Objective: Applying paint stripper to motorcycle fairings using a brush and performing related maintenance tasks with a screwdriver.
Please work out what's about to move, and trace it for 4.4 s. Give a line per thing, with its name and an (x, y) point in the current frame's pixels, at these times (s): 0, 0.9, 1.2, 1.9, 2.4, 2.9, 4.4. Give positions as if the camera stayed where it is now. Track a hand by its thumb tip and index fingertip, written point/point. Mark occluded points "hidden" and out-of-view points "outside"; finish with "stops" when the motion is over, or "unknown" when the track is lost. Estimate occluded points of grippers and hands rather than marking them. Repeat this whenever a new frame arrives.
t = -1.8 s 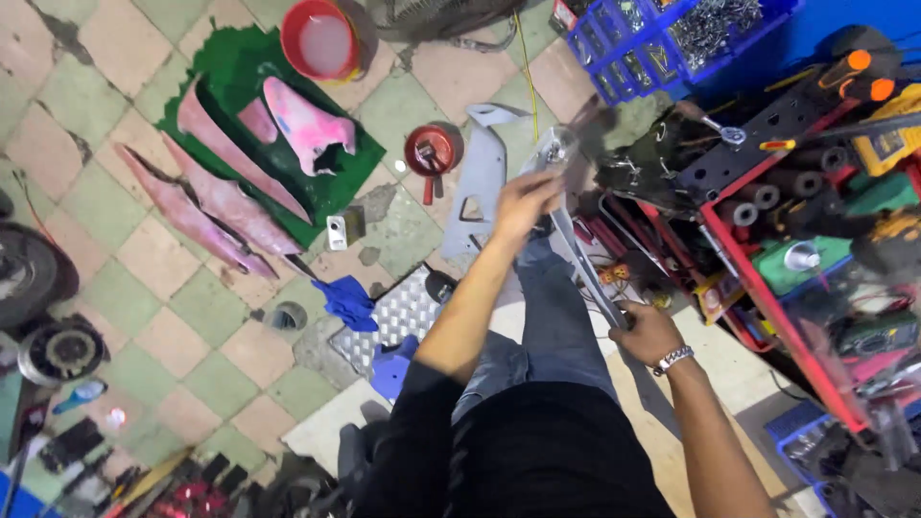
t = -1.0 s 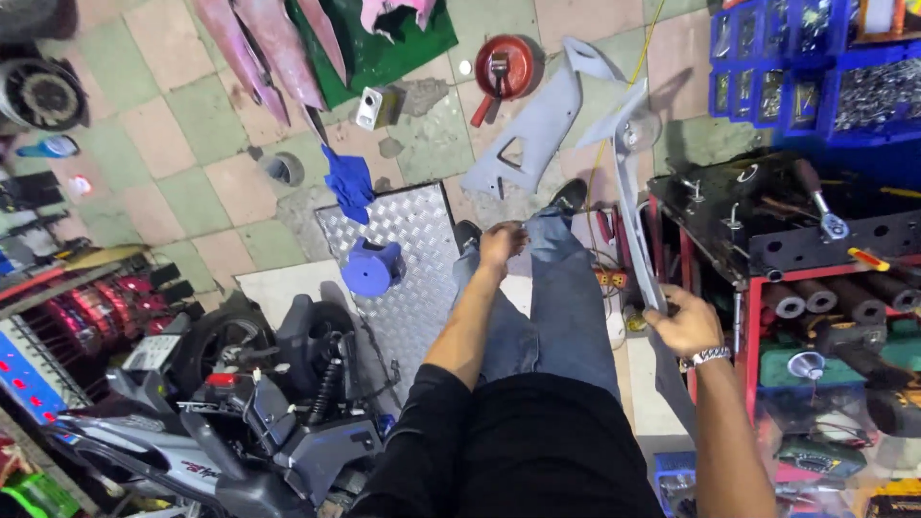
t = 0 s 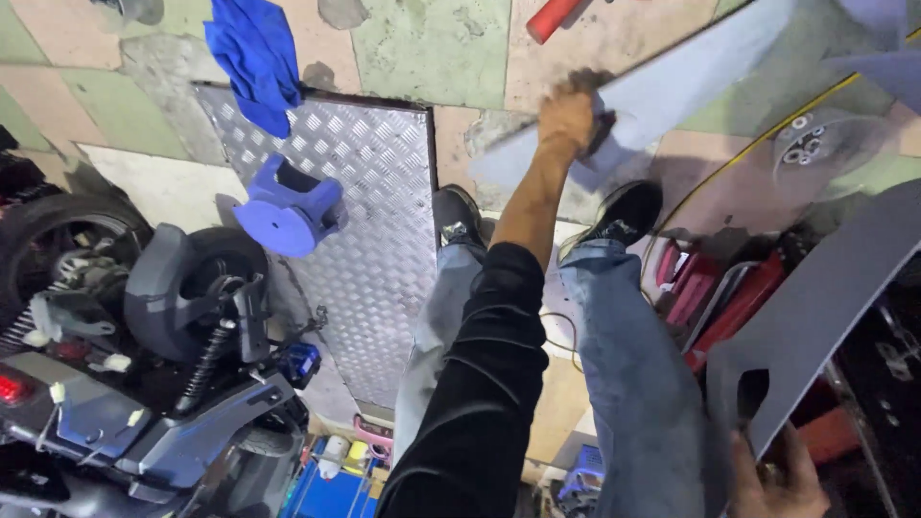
grey fairing panel with triangular cutout: (820, 295) outside outside outside outside outside outside
grey fairing panel with triangular cutout: (669, 89) outside outside outside outside outside outside
left hand: (606, 119)/(587, 104) outside outside outside outside outside outside
right hand: (734, 436)/(765, 420) outside outside outside outside outside outside

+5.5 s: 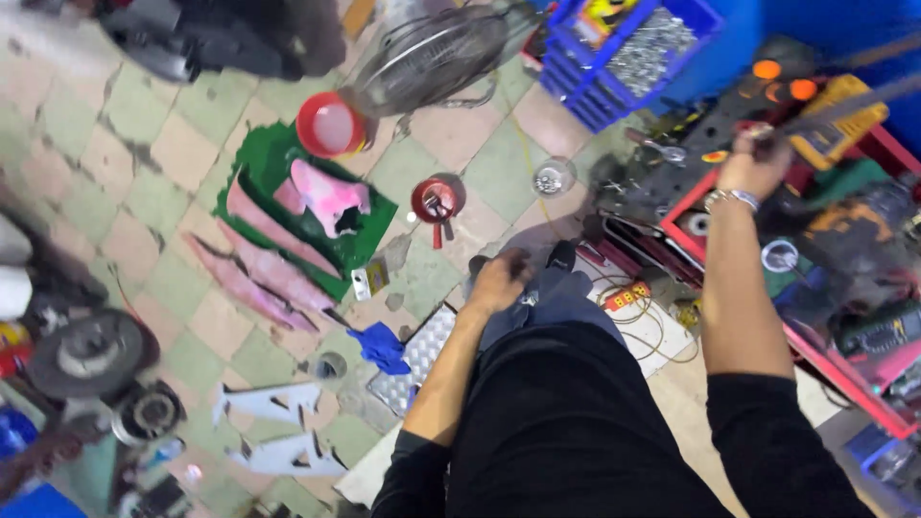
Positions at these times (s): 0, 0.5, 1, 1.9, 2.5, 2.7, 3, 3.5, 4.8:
red plastic bucket: (332, 125) (332, 125) (332, 125) (320, 119) (306, 161) (318, 198) (274, 290) (205, 414) (222, 401)
left hand: (531, 268)/(529, 255) (411, 238)/(412, 228) (356, 182)/(358, 180) (376, 167)/(382, 165) (382, 195)/(378, 192) (367, 241)/(368, 236) (369, 360)/(375, 353) (319, 438)/(320, 431) (280, 404)/(284, 401)
right hand: (745, 130)/(772, 126) (469, 168)/(472, 165) (377, 138)/(383, 146) (353, 138)/(353, 133) (345, 158)/(341, 153) (359, 185)/(354, 180) (315, 274)/(315, 267) (244, 380)/(244, 379) (254, 383)/(258, 370)

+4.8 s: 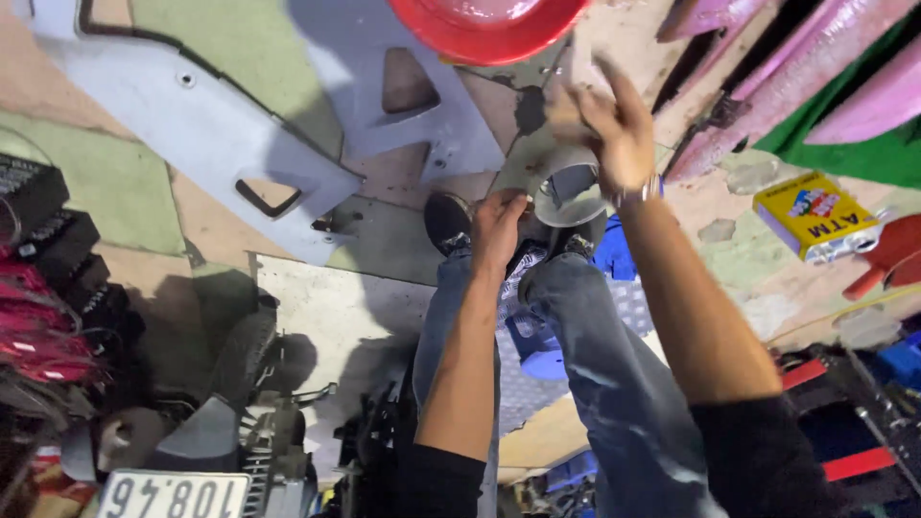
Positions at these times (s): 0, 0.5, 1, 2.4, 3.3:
blue cloth: (619, 248) (629, 226) (646, 295) outside hidden
small blue plastic stool: (537, 347) (537, 347) (537, 347) hidden (557, 336)
left hand: (521, 199)/(526, 196) (508, 210)/(510, 211) (608, 399)/(576, 354) outside (576, 361)/(571, 350)
right hand: (584, 103)/(603, 65) (593, 241)/(610, 225) (676, 452)/(675, 396) outside (613, 252)/(624, 236)

